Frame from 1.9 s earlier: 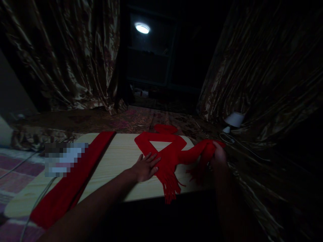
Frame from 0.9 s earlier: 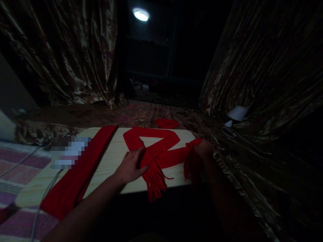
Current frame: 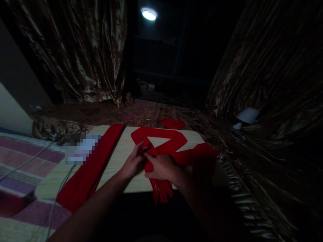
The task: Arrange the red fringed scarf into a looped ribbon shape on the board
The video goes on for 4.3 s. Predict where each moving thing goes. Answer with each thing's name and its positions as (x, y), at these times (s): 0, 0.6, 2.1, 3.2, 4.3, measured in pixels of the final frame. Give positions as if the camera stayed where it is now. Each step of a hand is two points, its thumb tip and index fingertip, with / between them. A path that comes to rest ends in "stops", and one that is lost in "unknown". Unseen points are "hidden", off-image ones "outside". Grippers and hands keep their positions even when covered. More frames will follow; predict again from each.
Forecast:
red fringed scarf: (165, 149) (169, 150) (179, 142) (169, 139) hidden
left hand: (143, 158)/(144, 141) (145, 153)/(151, 155) (146, 155)/(146, 157) (147, 163)/(153, 158) unknown
right hand: (146, 177)/(146, 153) (149, 167)/(148, 161) (194, 134)/(193, 132) (161, 160)/(155, 159) unknown

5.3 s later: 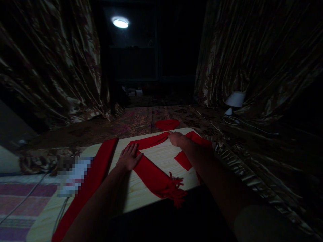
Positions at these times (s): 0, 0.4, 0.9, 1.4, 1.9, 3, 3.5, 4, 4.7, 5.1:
red fringed scarf: (161, 138) (166, 140) (164, 143) (168, 143) (169, 143) (168, 144) (170, 144) (164, 151) (167, 159) (167, 156)
right hand: (171, 141)/(169, 140) (166, 138)/(161, 133) (168, 145)/(166, 145) (171, 146)/(168, 143) (169, 146)/(168, 144) (171, 144)/(174, 142) (188, 138)/(187, 137) (168, 165)/(163, 160) (171, 207)/(166, 202) (160, 192)/(161, 190)

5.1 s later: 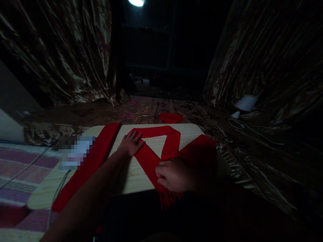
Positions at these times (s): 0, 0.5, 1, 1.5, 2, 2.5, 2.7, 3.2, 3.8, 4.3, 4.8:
red fringed scarf: (170, 148) (170, 153) (169, 151) (169, 151) (169, 150) (162, 147) (164, 147) (158, 154) (156, 157) (156, 159) (155, 151)
left hand: (144, 142)/(141, 133) (155, 172)/(159, 168) (162, 190)/(171, 167) (161, 193)/(174, 172) (157, 164)/(161, 163) (146, 128)/(146, 130) (157, 159)/(160, 153) (148, 162)/(149, 151) (148, 161)/(150, 150) (149, 153)/(151, 151) (144, 153)/(143, 158)
right hand: (160, 181)/(161, 179) (176, 174)/(173, 170) (175, 159)/(176, 159) (175, 171)/(172, 162) (175, 167)/(173, 167) (131, 178)/(129, 173) (127, 193)/(130, 171) (171, 160)/(169, 161) (183, 184)/(175, 175) (177, 202)/(181, 207) (178, 131)/(173, 134)

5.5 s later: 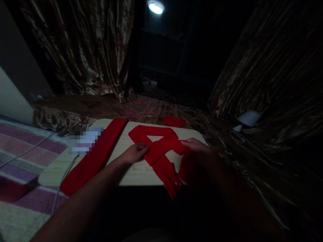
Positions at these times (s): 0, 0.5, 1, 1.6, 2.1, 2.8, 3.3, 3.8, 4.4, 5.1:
red fringed scarf: (160, 149) (162, 151) (162, 150) (164, 151) (170, 148) (168, 146) (165, 146) (167, 144) (165, 145) (162, 148)
left hand: (150, 149)/(149, 154) (150, 150)/(146, 155) (148, 152)/(146, 154) (155, 150)/(156, 146) (162, 159)/(163, 148) (163, 156)/(164, 143) (163, 153)/(162, 143) (163, 153)/(162, 145) (157, 140)/(156, 140) (152, 137)/(145, 132)

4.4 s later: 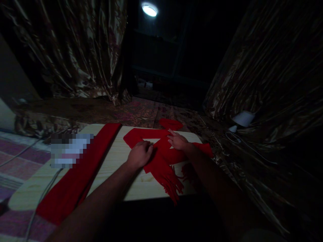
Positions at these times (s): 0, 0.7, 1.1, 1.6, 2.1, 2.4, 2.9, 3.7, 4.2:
red fringed scarf: (161, 151) (158, 153) (158, 152) (158, 152) (157, 153) (157, 152) (156, 154) (163, 149) (158, 157)
left hand: (153, 146)/(152, 145) (147, 142)/(140, 137) (140, 138)/(134, 134) (140, 139)/(137, 138) (141, 137)/(139, 135) (145, 140)/(140, 133) stops
right hand: (168, 140)/(167, 137) (164, 142)/(164, 136) (166, 142)/(169, 142) (168, 142)/(167, 139) (163, 138)/(164, 133) (161, 141)/(163, 134) (158, 150)/(155, 147) (136, 160)/(134, 158) (152, 147)/(149, 146)

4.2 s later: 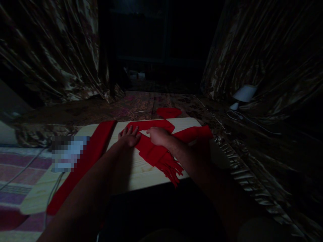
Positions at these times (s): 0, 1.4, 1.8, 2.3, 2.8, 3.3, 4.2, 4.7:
red fringed scarf: (157, 147) (160, 146) (160, 146) (167, 144) stops
right hand: (149, 138)/(147, 138) (165, 145)/(168, 144) (164, 144)/(166, 143) (174, 158)/(168, 161) (187, 166)/(186, 172) (173, 157)/(168, 155) (173, 160)/(171, 161) (177, 163)/(175, 163)

